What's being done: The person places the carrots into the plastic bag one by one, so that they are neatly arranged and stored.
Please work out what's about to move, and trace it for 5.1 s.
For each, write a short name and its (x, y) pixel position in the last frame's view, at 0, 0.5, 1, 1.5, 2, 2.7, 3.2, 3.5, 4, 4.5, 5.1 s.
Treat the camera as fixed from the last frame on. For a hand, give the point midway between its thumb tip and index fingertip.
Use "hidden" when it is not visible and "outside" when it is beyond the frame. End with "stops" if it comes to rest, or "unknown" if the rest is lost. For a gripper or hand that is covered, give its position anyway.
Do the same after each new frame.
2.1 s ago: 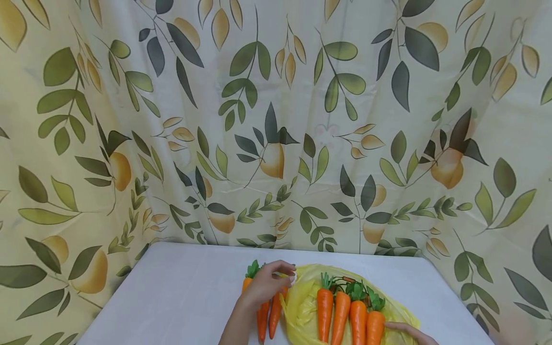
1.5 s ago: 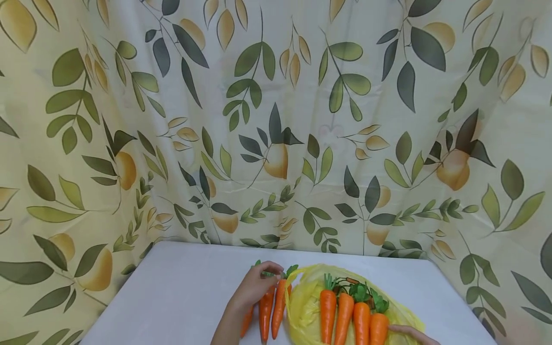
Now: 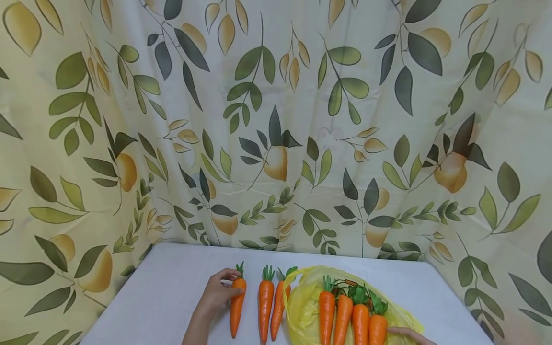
orange carrot with green top: (237, 303) (237, 303) (236, 302) (236, 303) (237, 299) (249, 285) (264, 280) (273, 278) (287, 279) (300, 283) (316, 289)
left hand: (252, 283) (251, 283) (252, 286) (253, 287) (254, 282) (266, 269) (280, 264) (288, 262) (303, 262) (316, 265) (332, 271)

